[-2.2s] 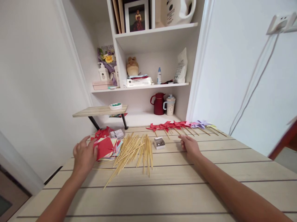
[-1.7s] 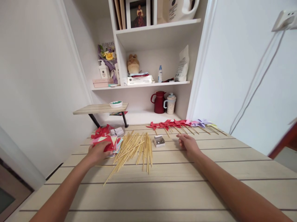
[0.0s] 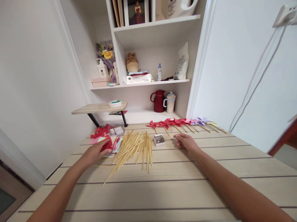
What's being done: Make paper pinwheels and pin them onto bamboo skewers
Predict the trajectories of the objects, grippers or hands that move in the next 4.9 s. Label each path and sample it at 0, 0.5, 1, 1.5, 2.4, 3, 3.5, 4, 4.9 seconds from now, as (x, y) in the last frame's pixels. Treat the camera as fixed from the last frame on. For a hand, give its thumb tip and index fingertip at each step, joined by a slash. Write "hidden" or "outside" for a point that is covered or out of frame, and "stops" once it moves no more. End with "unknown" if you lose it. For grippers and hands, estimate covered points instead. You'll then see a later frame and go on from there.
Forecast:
left hand: (109, 150)/(110, 143) (112, 145)/(111, 144) (112, 144)/(112, 147) (112, 143)/(111, 148) (100, 144)/(99, 147) (100, 143)/(97, 141) (106, 145)/(106, 144) (102, 143)/(103, 143) (101, 141)/(102, 141)

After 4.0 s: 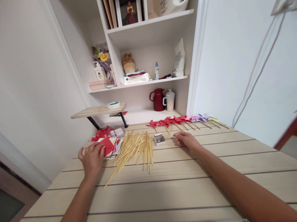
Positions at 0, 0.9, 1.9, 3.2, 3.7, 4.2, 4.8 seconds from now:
red paper square: (106, 146) (105, 146) (157, 137) (165, 139) (160, 145) stops
left hand: (102, 146)/(104, 146) (101, 144)/(103, 144) (153, 137)/(156, 135) (159, 143)/(157, 137) (154, 141)/(154, 146) (151, 139)/(151, 145) (156, 142)/(156, 140)
right hand: (173, 136)/(176, 137) (173, 135)/(176, 137) (167, 131)/(158, 138) (172, 129)/(173, 130) (164, 137)/(165, 133) (163, 140)/(165, 139) (163, 140)/(164, 138)

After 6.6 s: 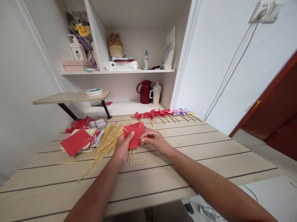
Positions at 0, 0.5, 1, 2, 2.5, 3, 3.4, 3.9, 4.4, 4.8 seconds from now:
left hand: (136, 132)/(136, 131) (138, 133)/(137, 131) (136, 132)/(137, 130) (138, 133)/(138, 131) (137, 132)/(137, 130) (139, 134)/(140, 133) (140, 134)/(141, 136) (140, 134)/(141, 134) (141, 136)/(142, 135) (141, 137)/(141, 136)

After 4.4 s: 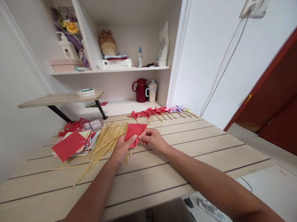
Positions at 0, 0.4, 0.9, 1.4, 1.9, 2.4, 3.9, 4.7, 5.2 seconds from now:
red paper square: (135, 133) (135, 134) (137, 134) (140, 139) (144, 128) (140, 130) (139, 133) (138, 132) (135, 133)
left hand: (137, 136)/(138, 134) (138, 136)/(137, 136) (139, 137)/(138, 135) (142, 139)/(141, 141) (124, 128)/(127, 123) (141, 135)/(138, 129) (139, 134)/(138, 132) (138, 133)/(138, 130) (136, 132)/(135, 130)
right hand: (137, 137)/(143, 140) (136, 138)/(142, 140) (142, 131)/(143, 119) (141, 138)/(141, 137) (144, 128)/(144, 129) (142, 129)/(141, 129) (139, 131)/(139, 132) (140, 130)/(138, 130) (142, 128)/(143, 127)

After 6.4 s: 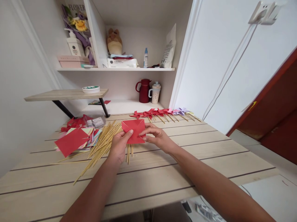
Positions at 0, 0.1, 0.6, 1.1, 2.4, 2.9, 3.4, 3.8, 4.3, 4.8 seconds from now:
red paper square: (134, 131) (135, 131) (137, 131) (138, 132) (139, 132) (137, 131) (137, 130) (143, 133) (144, 134) (149, 127)
left hand: (134, 130)/(134, 128) (135, 130)/(135, 128) (138, 131)/(138, 130) (141, 133)/(140, 133) (142, 133)/(140, 133) (140, 132)/(139, 132) (139, 131)/(138, 131) (141, 135)/(142, 136) (142, 135)/(141, 139) (135, 128)/(132, 123)
right hand: (143, 139)/(140, 136) (142, 140)/(140, 137) (141, 138)/(143, 141) (141, 134)/(145, 137) (141, 135)/(145, 138) (141, 134)/(143, 138) (145, 129)/(147, 127) (141, 138)/(142, 134) (143, 136)/(144, 136) (147, 127)/(147, 128)

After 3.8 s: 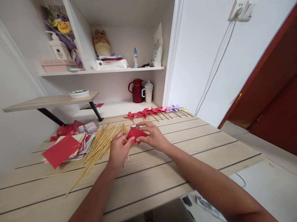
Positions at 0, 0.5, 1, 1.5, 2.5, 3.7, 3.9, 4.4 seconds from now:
red paper square: (136, 134) (137, 135) (141, 128) (135, 134) (129, 136) stops
left hand: (134, 137)/(135, 138) (135, 136)/(134, 141) (127, 130)/(125, 125) (136, 135)/(133, 133) (130, 135)/(129, 134) (133, 136)/(132, 137) stops
right hand: (135, 140)/(136, 136) (137, 138)/(137, 138) (139, 128)/(139, 129) (134, 134)/(135, 134) (140, 135)/(138, 133) (135, 138)/(137, 140) (135, 139)/(139, 141) (137, 139)/(141, 141)

